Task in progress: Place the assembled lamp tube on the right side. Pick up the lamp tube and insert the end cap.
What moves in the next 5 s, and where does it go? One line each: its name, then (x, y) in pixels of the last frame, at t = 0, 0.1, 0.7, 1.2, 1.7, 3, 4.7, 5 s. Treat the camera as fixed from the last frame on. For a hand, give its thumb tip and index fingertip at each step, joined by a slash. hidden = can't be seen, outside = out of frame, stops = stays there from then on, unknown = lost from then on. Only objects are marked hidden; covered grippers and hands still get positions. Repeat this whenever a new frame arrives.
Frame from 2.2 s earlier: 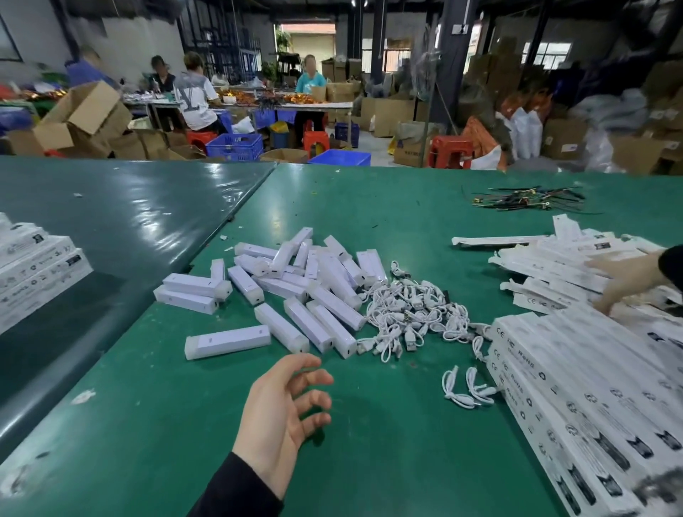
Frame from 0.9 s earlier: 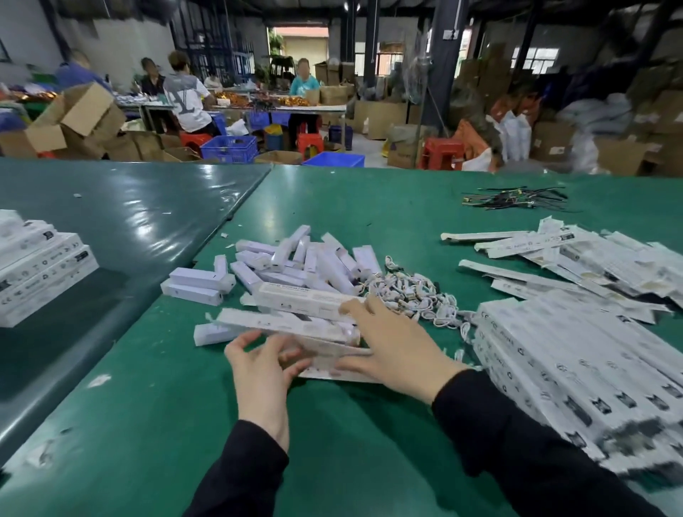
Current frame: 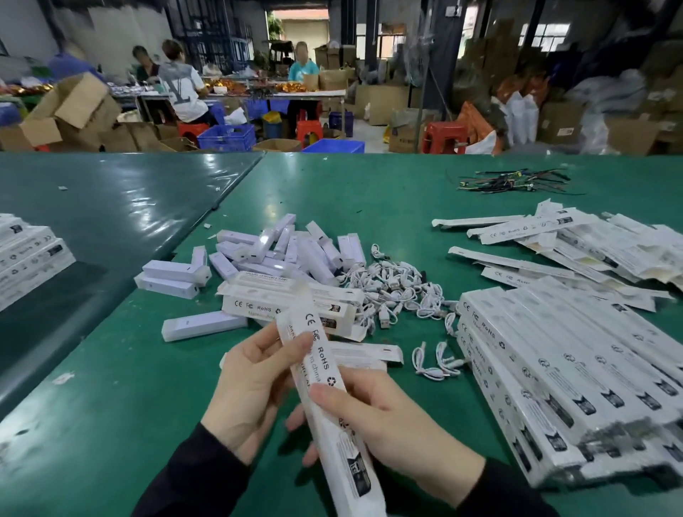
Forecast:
long white printed lamp box: (330, 410) (328, 408) (327, 411) (338, 433) (345, 445) (340, 448) (290, 453) (314, 451)
left hand: (312, 346)/(321, 328) (311, 342)/(319, 319) (334, 359)/(316, 294) (365, 391)/(348, 317) (366, 408)/(364, 336) (372, 398)/(346, 324) (358, 396)/(376, 371) (373, 410)/(363, 325)
right hand: (306, 384)/(292, 389) (310, 378)/(290, 381) (323, 356)/(278, 393) (346, 352)/(349, 327) (340, 353)/(341, 343) (355, 340)/(336, 339) (354, 340)/(330, 335) (357, 348)/(342, 346)

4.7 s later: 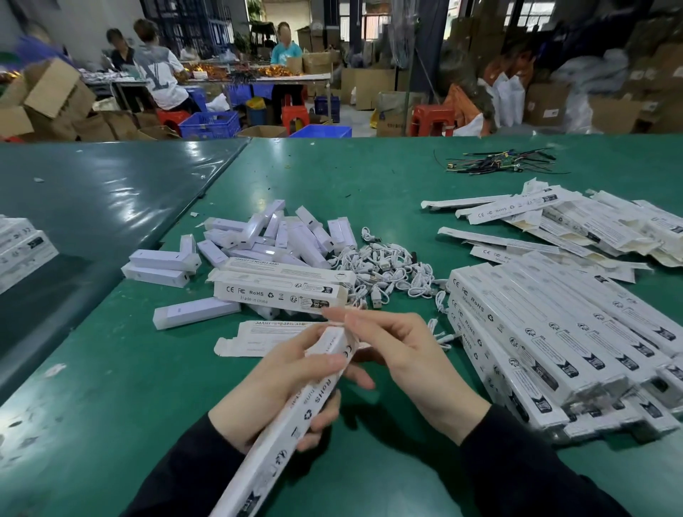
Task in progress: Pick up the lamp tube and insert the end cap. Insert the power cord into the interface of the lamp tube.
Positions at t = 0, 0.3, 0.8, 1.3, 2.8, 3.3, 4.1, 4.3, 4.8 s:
long white printed lamp box: (286, 426) (310, 425) (315, 427) (308, 424) (220, 317) (194, 319) (304, 329) (304, 333) (290, 327)
long white printed lamp box: (275, 338) (275, 338) (275, 338) (275, 338) (275, 338) (307, 357) (346, 407) stops
short white lamp tube: (196, 312) (196, 312) (196, 312) (196, 312) (196, 312) (217, 333) (356, 303) (385, 312) (368, 339)
left hand: (351, 369)/(368, 346) (366, 383)/(354, 303) (367, 387)/(346, 309) (360, 374)/(342, 300) (228, 290)/(233, 286) (208, 292)/(208, 303) (322, 292)/(331, 299) (327, 302)/(336, 309) (336, 324)/(319, 308)
right hand: (346, 317)/(322, 313) (349, 325)/(334, 324) (343, 329)/(327, 335) (345, 333)/(329, 343) (325, 332)/(313, 364) (330, 330)/(316, 360) (351, 313)/(350, 306) (380, 289)/(367, 298) (347, 330)/(337, 304)

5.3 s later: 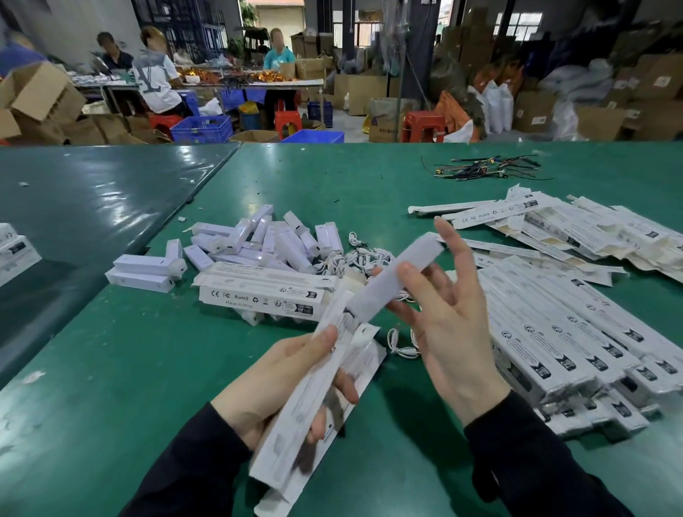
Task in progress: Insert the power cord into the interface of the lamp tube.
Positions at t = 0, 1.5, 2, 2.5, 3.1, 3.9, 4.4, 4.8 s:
long white printed lamp box: (309, 384) (304, 407) (304, 403) (302, 374) (264, 337) (274, 359) (273, 358) (306, 404)
coiled white USB cord: (399, 344) (399, 344) (399, 344) (399, 344) (369, 343) (321, 341) (329, 338) (376, 295)
left hand: (347, 325)/(349, 369) (353, 382)/(344, 395) (349, 367)/(350, 390) (331, 327)/(336, 361) (300, 304)/(296, 309) (328, 345)/(330, 336) (320, 331)/(328, 335) (363, 399)/(347, 406)
right hand: (405, 270)/(431, 219) (400, 268)/(418, 231) (400, 271)/(422, 235) (383, 273)/(363, 283) (376, 307)/(376, 266) (313, 369)/(315, 317) (315, 355)/(316, 313) (376, 284)/(365, 286)

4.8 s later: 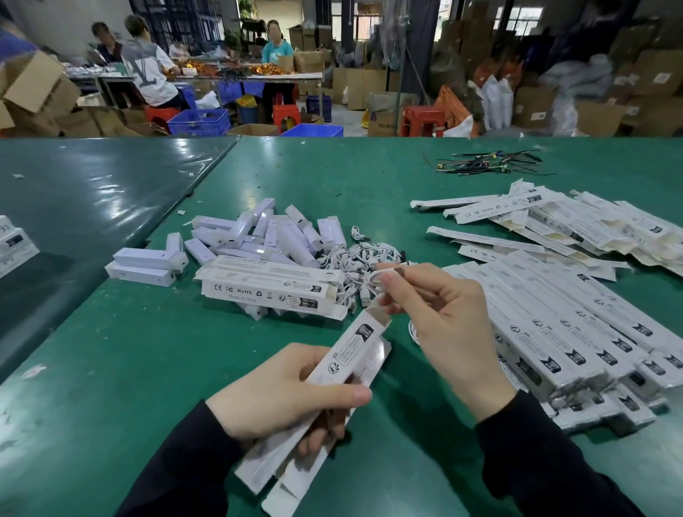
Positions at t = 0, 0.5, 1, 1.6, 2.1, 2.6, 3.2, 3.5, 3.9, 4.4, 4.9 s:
long white printed lamp box: (314, 398) (303, 393) (303, 397) (297, 398) (303, 393) (301, 391) (316, 387) (316, 388) (312, 404) (311, 411) (320, 413)
coiled white USB cord: (386, 288) (375, 300) (375, 319) (360, 314) hidden hidden hidden hidden hidden hidden hidden
left hand: (372, 393)/(356, 399) (360, 394)/(342, 393) (357, 416)/(336, 402) (355, 394)/(338, 394) (362, 380)/(347, 387) (363, 344)/(354, 371) (354, 323)/(360, 357) (347, 323)/(340, 286) (353, 320)/(347, 304) (360, 329)/(353, 308) (367, 342)/(364, 313)
right hand: (385, 277)/(373, 279) (376, 294)/(378, 300) (366, 332)/(368, 330) (365, 328)/(362, 317) (366, 295)/(358, 289) (355, 308)/(352, 298) (353, 310)/(352, 280) (353, 308)/(363, 280) (360, 299)/(353, 295) (356, 308)/(362, 300) (356, 321)/(352, 314)

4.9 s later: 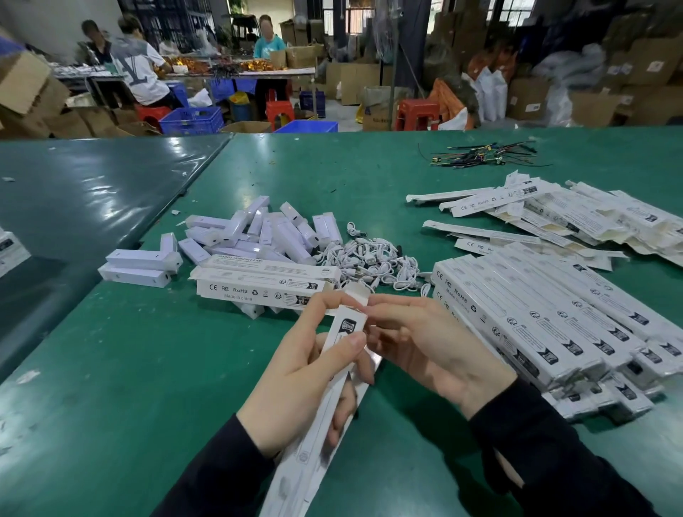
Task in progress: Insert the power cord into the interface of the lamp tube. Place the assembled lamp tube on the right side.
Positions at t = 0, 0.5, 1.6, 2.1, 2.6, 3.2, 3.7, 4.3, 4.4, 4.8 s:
long white printed lamp box: (318, 410) (326, 411) (319, 408) (466, 331) (579, 272) stops
long white printed lamp box: (337, 432) (337, 432) hidden hidden hidden (346, 370) (341, 386) (329, 380) (334, 383) (345, 393)
left hand: (363, 338)/(361, 309) (370, 340)/(348, 315) (368, 312)/(374, 283) unknown
right hand: (353, 317)/(348, 310) (355, 296)/(344, 304) (360, 307)/(346, 301) unknown

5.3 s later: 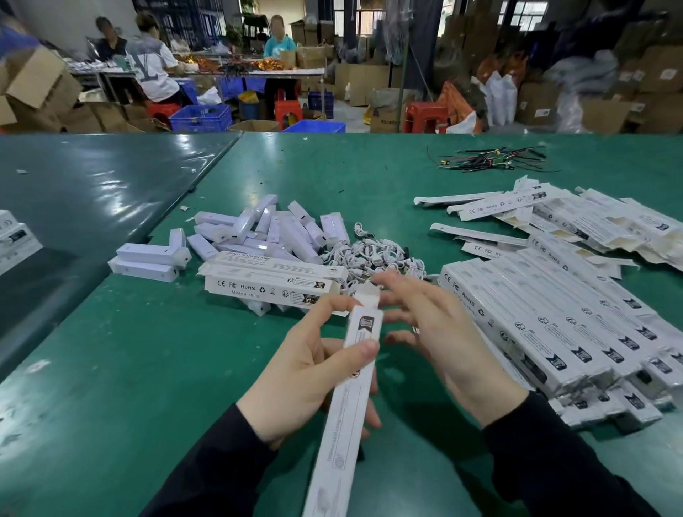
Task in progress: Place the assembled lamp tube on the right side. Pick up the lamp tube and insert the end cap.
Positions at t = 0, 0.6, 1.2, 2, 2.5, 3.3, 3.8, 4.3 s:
long white printed lamp box: (345, 410) (350, 411) (342, 409) (294, 318) (298, 281) (239, 311) (302, 359) (311, 367)
short white lamp tube: (299, 241) (299, 241) (299, 241) (299, 241) (292, 235) (319, 280) (387, 292) (407, 296)
left hand: (374, 342)/(364, 321) (377, 338)/(368, 326) (374, 340)/(353, 314) (246, 275)/(219, 279) (304, 309)/(280, 303) (271, 282)/(263, 270) (316, 293)/(332, 333) (329, 324)/(357, 336)
right hand: (382, 276)/(365, 286) (370, 296)/(348, 307) (364, 308)/(347, 306) (310, 372)/(309, 320) (312, 212)/(316, 232) (353, 258)/(339, 265) (408, 266)/(396, 253) (425, 259)/(414, 239)

